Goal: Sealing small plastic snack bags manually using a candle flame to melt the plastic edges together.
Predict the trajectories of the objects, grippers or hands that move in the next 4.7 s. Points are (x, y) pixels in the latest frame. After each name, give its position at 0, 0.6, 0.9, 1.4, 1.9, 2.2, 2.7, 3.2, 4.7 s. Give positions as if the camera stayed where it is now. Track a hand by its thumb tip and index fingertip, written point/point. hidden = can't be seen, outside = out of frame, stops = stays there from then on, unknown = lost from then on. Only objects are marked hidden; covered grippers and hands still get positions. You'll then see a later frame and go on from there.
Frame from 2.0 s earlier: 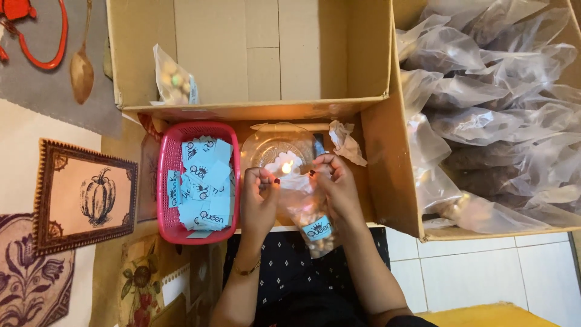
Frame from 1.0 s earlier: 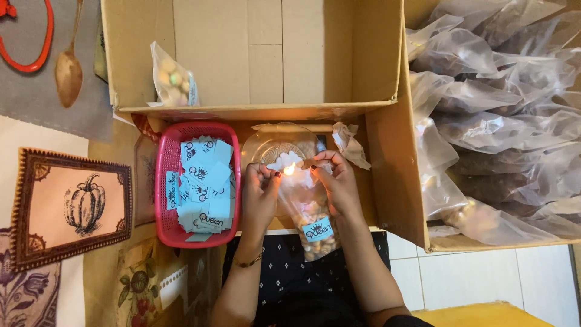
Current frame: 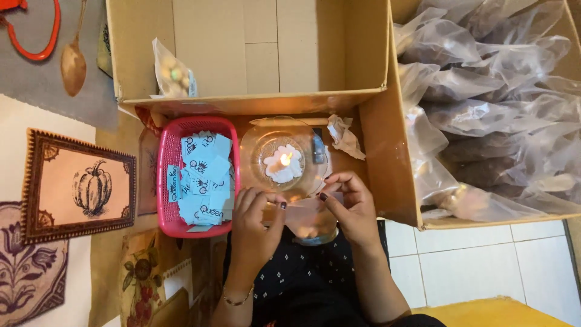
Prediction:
clear snack bag with blue label: (310, 220) (324, 227) (326, 225) (322, 221) (329, 225) (329, 223) (315, 218) stops
left hand: (279, 205)/(282, 205) (301, 221)/(300, 221) (303, 217)/(308, 213) (298, 214)/(296, 196) (321, 233)/(316, 209) (309, 226)/(309, 212) (283, 220)/(286, 221) (283, 221)/(279, 220) (283, 223)/(287, 220)
right hand: (323, 194)/(327, 183) (347, 207)/(359, 192) (356, 203)/(361, 191) (360, 199)/(356, 198) (367, 207)/(364, 207) (363, 204)/(359, 204) (351, 202)/(349, 201) (357, 204)/(368, 202) (347, 207)/(348, 205)

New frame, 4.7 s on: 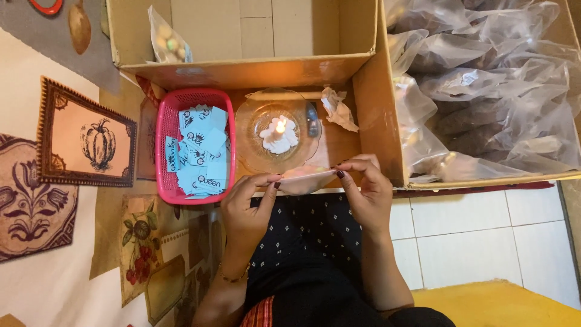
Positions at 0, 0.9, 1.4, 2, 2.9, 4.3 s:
clear snack bag with blue label: (305, 181) (317, 178) stops
left hand: (275, 181)/(279, 178) (308, 175)/(311, 172) stops
right hand: (338, 170)/(339, 167) (335, 171)/(337, 163) (317, 172)/(315, 174) (329, 169)/(324, 173) (347, 163)/(341, 166) (342, 166)/(353, 152)

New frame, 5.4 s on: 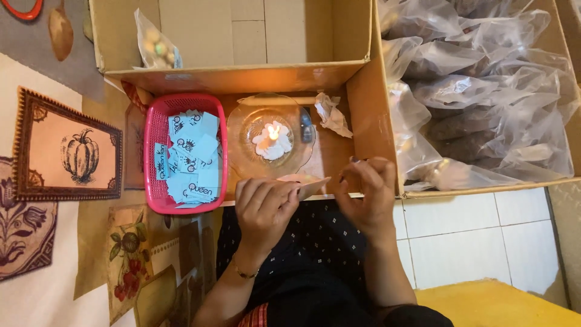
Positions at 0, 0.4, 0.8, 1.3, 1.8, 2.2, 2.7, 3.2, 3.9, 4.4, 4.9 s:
clear snack bag with blue label: (303, 186) (304, 187) (307, 187) (306, 186) (305, 187) (303, 189) (305, 187) (294, 187) (290, 190) (298, 192) (290, 193)
left hand: (294, 183)/(297, 187) (297, 183)/(299, 188) (300, 185)/(302, 189) (293, 184)/(298, 186) (298, 185)/(301, 187) (303, 191)/(304, 188) (298, 192)/(298, 192) (275, 197)/(272, 196) (275, 201)/(274, 192) (288, 194)/(286, 194) (271, 195)/(268, 197)
right hand: (347, 176)/(353, 163) (320, 181)/(319, 176) (330, 181)/(332, 172) (352, 176)/(347, 170) (317, 182)/(314, 185) (315, 181)/(313, 184) (314, 184)/(313, 187) (320, 181)/(317, 184) (312, 183)/(309, 186) stops

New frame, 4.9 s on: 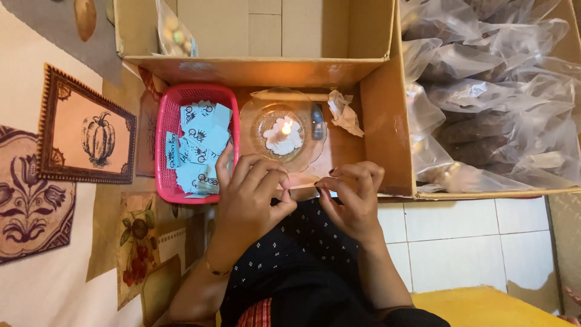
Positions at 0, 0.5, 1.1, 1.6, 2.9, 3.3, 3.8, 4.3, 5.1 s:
clear snack bag with blue label: (302, 186) (297, 186) (300, 185) (307, 186) (314, 189) stops
left hand: (284, 187)/(281, 189) (270, 187)/(268, 189) (281, 189)/(277, 165) (281, 179)/(284, 178) (304, 185)/(308, 179) (301, 183)/(305, 180) (312, 198)/(311, 183) (310, 189)/(310, 184) (302, 187)/(303, 183)
right hand: (323, 182)/(321, 185) (327, 179)/(324, 183) (338, 173)/(336, 177) (344, 174)/(342, 169) (331, 184)/(324, 177) (319, 200)/(319, 180) (322, 190)/(319, 183) (325, 187)/(321, 181) (327, 183)/(327, 180)

